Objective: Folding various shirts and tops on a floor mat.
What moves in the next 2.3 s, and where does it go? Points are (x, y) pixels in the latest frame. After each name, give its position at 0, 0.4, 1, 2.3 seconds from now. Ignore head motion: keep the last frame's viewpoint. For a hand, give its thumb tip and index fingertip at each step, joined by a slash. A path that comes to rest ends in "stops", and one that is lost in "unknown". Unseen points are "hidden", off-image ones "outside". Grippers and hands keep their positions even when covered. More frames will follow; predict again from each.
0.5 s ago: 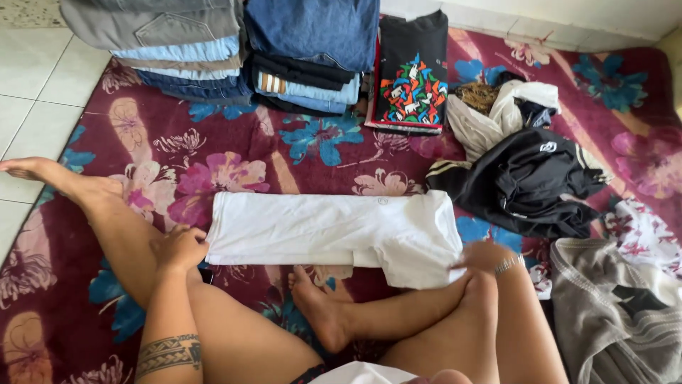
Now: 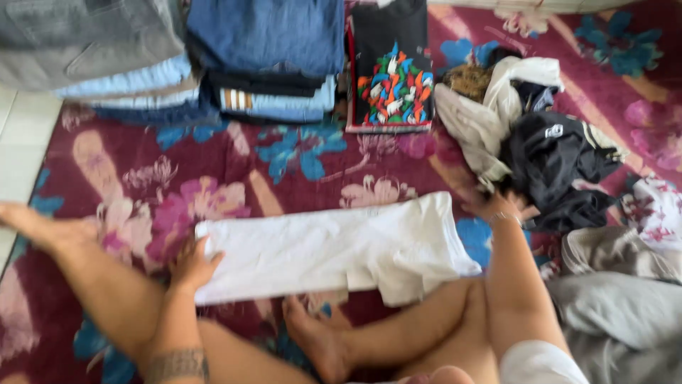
white t-shirt: (336, 251) (345, 221) (333, 228) (336, 240)
black jacket with white logo and striped cuffs: (559, 169) (557, 154) stops
left hand: (229, 252)/(211, 228) (236, 209)/(222, 188) (238, 216)/(223, 194) (367, 236)/(362, 216)
right hand: (462, 206)/(493, 180) (463, 176)/(455, 158) (423, 201)/(420, 182) (453, 236)/(458, 222)

